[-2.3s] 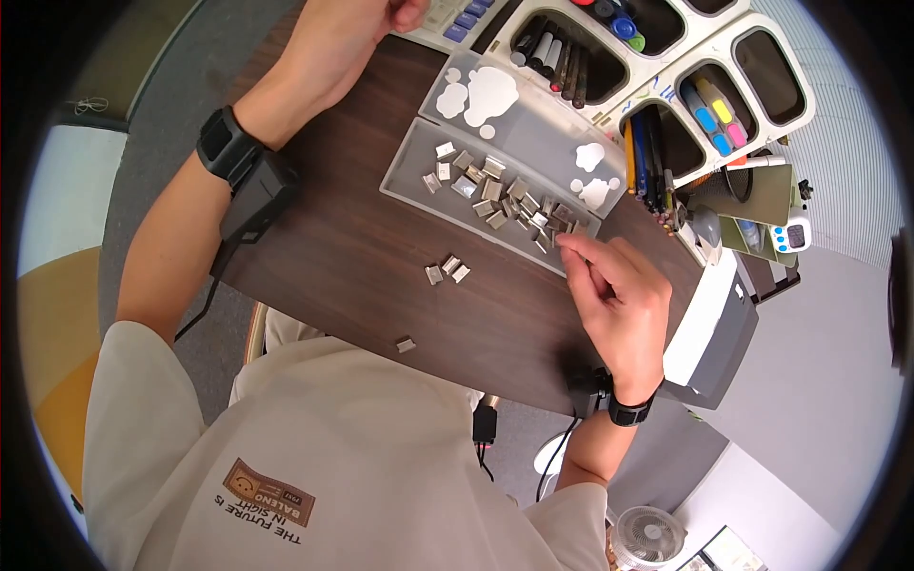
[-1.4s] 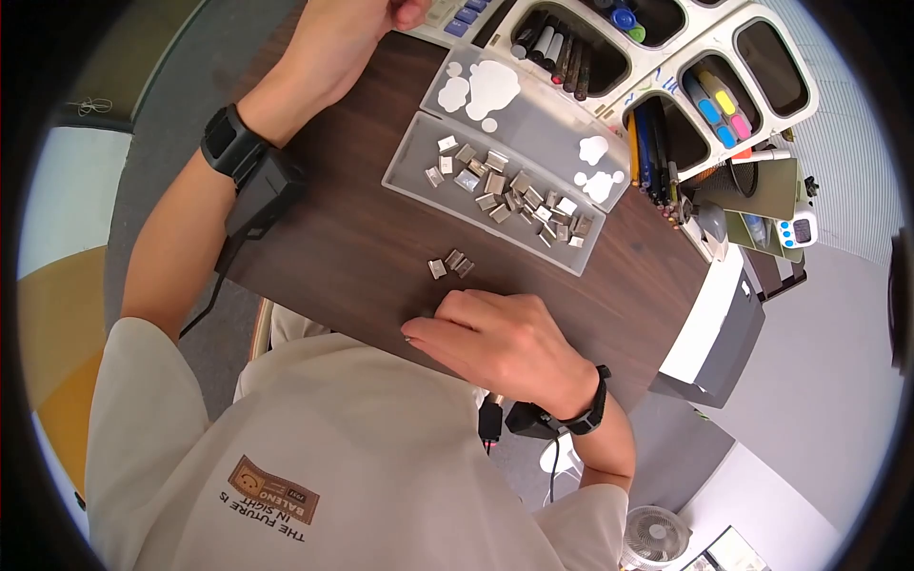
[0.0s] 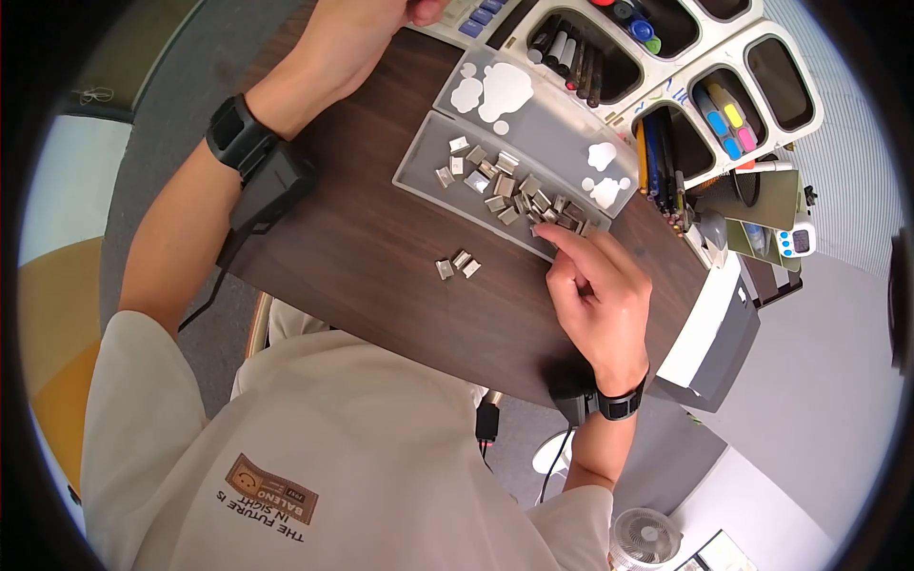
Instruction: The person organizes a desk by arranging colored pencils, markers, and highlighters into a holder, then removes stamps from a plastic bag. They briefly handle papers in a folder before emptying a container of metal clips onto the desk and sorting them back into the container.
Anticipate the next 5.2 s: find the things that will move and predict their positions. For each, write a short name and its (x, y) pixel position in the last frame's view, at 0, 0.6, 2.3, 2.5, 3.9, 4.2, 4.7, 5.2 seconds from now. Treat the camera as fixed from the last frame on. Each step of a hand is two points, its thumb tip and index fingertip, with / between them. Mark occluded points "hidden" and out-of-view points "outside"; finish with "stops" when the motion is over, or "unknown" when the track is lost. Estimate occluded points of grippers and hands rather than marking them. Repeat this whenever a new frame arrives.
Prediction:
small silver metal clip: (444, 268) (444, 268) (444, 268) (444, 268) (444, 268) (444, 285) (450, 286) (553, 244)
right hand: (567, 260)/(550, 235) (484, 295)/(476, 273) (552, 248)/(551, 232) (525, 269)/(520, 250) (505, 288)/(502, 266) (452, 301)/(442, 272) (462, 298)/(460, 281) (560, 255)/(565, 233)

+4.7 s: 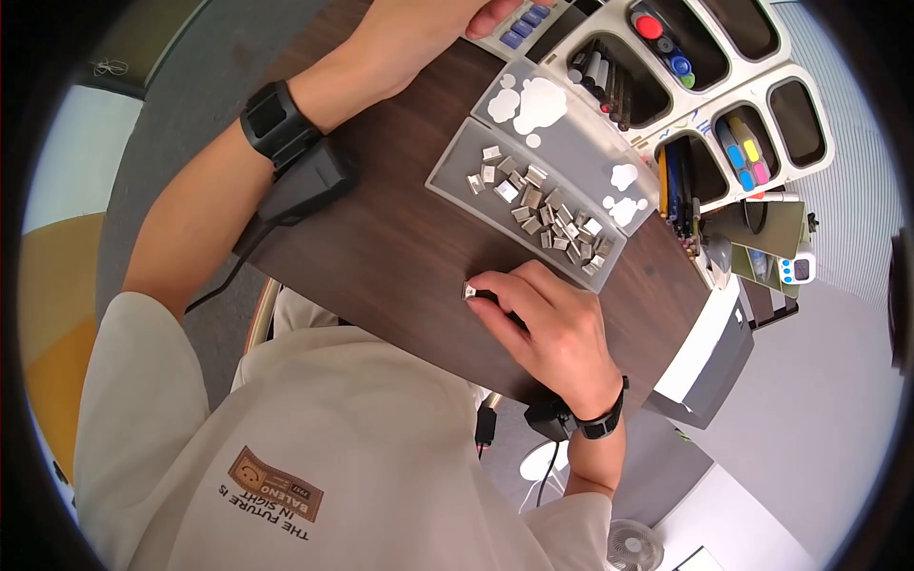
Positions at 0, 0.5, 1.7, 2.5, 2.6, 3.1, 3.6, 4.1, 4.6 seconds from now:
translucent plastic case with stickers: (543, 177) (543, 177) (543, 177) (539, 182) (540, 182) (511, 202) (505, 211) (509, 217) (520, 227)
small silver metal clip: (470, 291) (572, 257) hidden hidden hidden hidden hidden hidden hidden
left hand: outside/(536, 8) outside/(532, 8) outside/(526, 3) outside/(536, 12) outside/(540, 16) outside/(547, 40) (581, 45)/(560, 94) (577, 89)/(568, 124) (565, 165)/(543, 179)
right hand: (482, 303)/(483, 287) (578, 269)/(586, 248) (601, 259)/(606, 249) (621, 247)/(619, 241) (621, 250)/(617, 247) (606, 255)/(608, 252) (609, 249)/(615, 233) (651, 237)/(612, 234) (636, 241)/(606, 241)

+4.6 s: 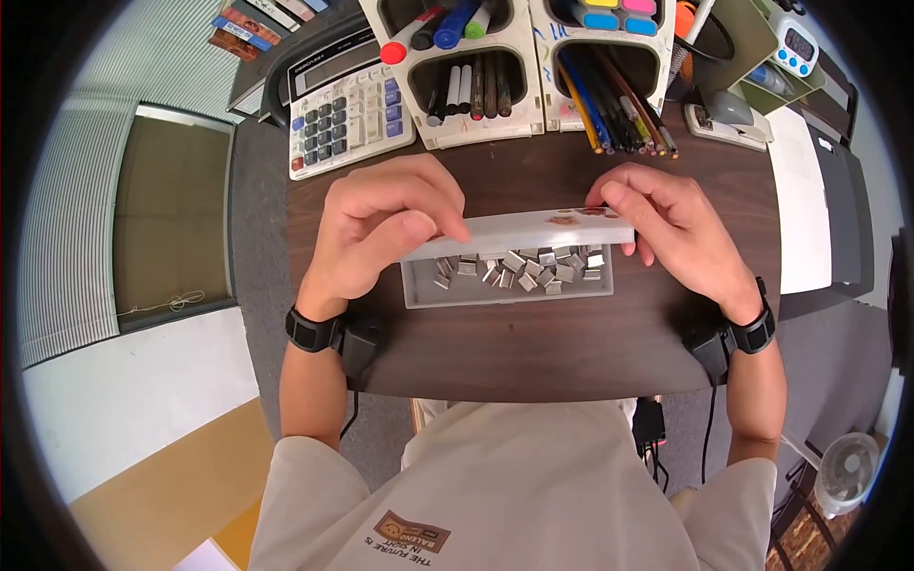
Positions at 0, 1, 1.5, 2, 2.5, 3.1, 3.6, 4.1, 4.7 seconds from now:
translucent plastic case with stickers: (510, 258) (510, 265) (510, 264) (511, 265) (510, 264) (512, 263) (520, 258) (478, 266) (359, 208)
left hand: (429, 227)/(452, 235) (492, 267)/(466, 280) (486, 274)/(448, 295) (488, 277)/(451, 298) (500, 280)/(467, 298) (505, 286)/(461, 296) (515, 318)/(481, 286) (469, 324)/(460, 294) (346, 258)/(346, 200)
right hand: (607, 191)/(594, 209) (592, 254)/(586, 219) (589, 251)/(586, 219) unknown

